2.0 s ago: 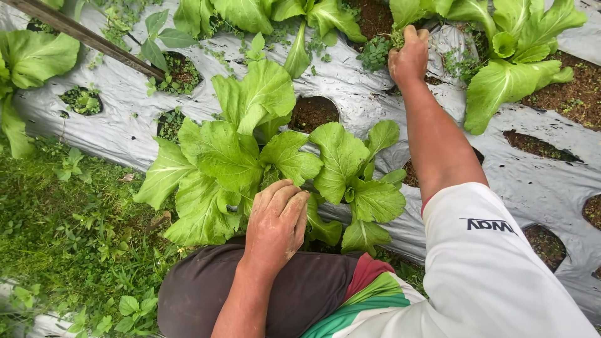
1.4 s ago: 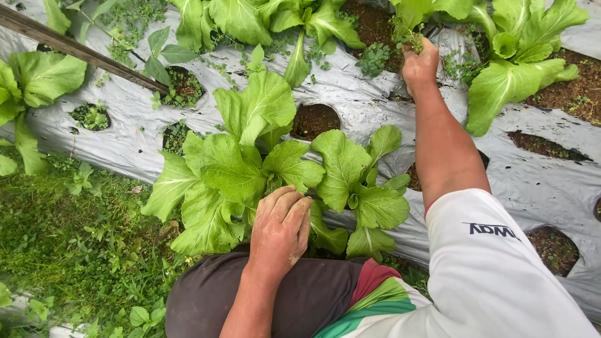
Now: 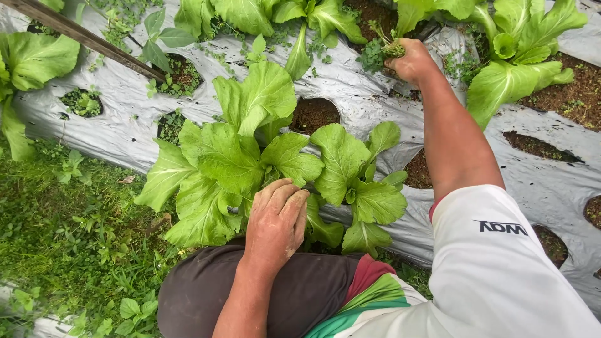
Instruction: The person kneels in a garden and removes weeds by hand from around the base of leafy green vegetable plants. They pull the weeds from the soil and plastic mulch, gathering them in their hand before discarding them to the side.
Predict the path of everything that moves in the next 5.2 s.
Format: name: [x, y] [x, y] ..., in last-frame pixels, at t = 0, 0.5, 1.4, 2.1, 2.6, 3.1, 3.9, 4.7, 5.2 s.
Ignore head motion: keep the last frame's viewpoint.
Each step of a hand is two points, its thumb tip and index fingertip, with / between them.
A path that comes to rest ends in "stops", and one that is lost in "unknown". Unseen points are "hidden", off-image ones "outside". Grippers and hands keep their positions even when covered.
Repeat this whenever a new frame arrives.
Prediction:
bunch of thin green weeds: [390, 47] [383, 40] [396, 35] [395, 33] [430, 82] [455, 54] [500, 56] [461, 46] [467, 45]
right hand: [388, 66]/[396, 39] [381, 57]/[395, 39] [388, 48]/[404, 35] [384, 47]/[400, 30] [412, 89]/[421, 79] [467, 54]/[459, 55] [506, 60]/[512, 63] [467, 69]/[463, 59] [470, 55]/[483, 54]

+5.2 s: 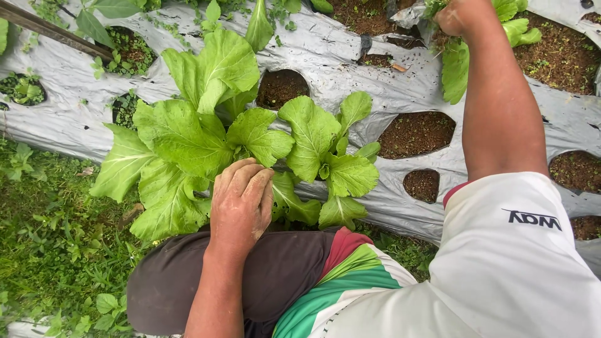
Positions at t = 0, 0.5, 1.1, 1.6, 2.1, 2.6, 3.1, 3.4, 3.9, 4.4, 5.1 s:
bunch of thin green weeds: [435, 8] [432, 7] [440, 11] [422, 19] [436, 9] outside [444, 20] [465, 11] [443, 20] [479, 17] [453, 0]
right hand: [439, 18]/[451, 17] [428, 2]/outside [418, 28]/[452, 12] [413, 27]/[426, 11] [424, 26]/[438, 20] [458, 7]/outside [443, 37]/[448, 32] [471, 21]/[480, 11] [450, 32]/[454, 26] [479, 25]/[496, 31] [458, 7]/[470, 8]

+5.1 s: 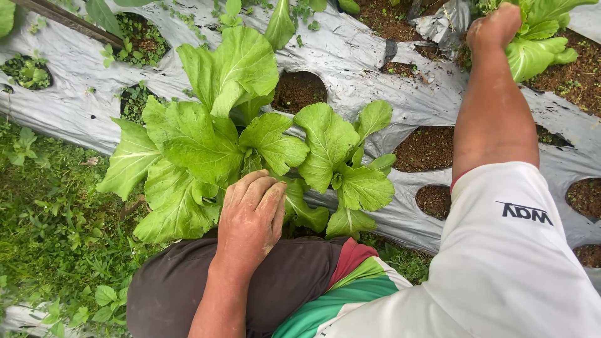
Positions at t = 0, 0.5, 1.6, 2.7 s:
bunch of thin green weeds: [487, 7] [482, 3] [493, 36] [490, 26]
right hand: [492, 14]/[505, 16] [484, 3]/outside [505, 59]/[495, 33] [475, 42]/[501, 31]

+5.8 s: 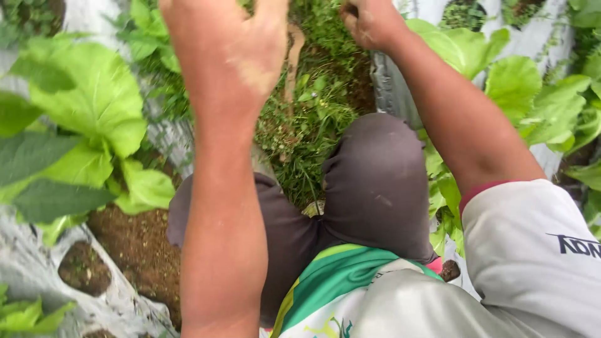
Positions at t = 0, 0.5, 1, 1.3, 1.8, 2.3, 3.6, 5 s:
right hand: [346, 22]/[343, 23] [498, 34]/[504, 28] [480, 20]/[486, 28] [486, 26]/[492, 19] [473, 13]/[480, 15] [465, 29]/[460, 18] [476, 22]/[472, 17] [478, 36]/[484, 38]

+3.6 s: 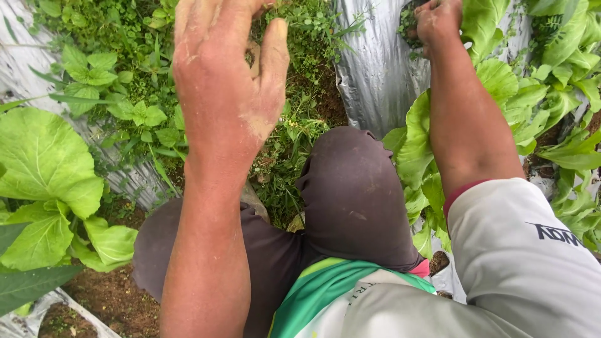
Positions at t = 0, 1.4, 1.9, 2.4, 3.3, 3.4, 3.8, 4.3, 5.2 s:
clump of small dark green weeds: [409, 23] hidden hidden hidden [416, 33] [414, 31] [419, 27] [421, 25] hidden
right hand: [429, 16]/[425, 13] [434, 29]/[440, 31] [432, 24]/[432, 20] unknown

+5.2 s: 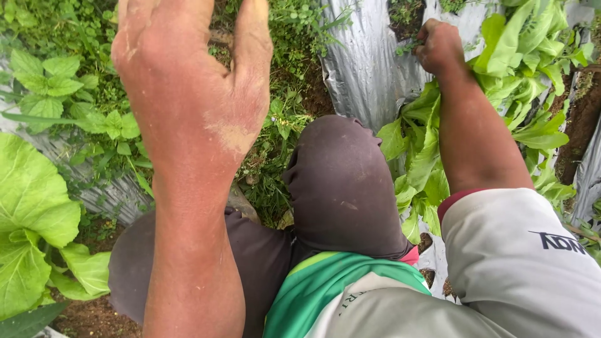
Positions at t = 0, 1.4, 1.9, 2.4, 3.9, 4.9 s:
clump of small dark green weeds: hidden hidden hidden [459, 49] [405, 5] [397, 13]
left hand: outside [276, 7]/outside [271, 4]/outside [271, 9]/outside outside outside
right hand: [417, 53]/[416, 47] [434, 76]/[443, 70] [451, 70]/[456, 76] [469, 46]/[465, 44] outside [395, 29]/[394, 0]

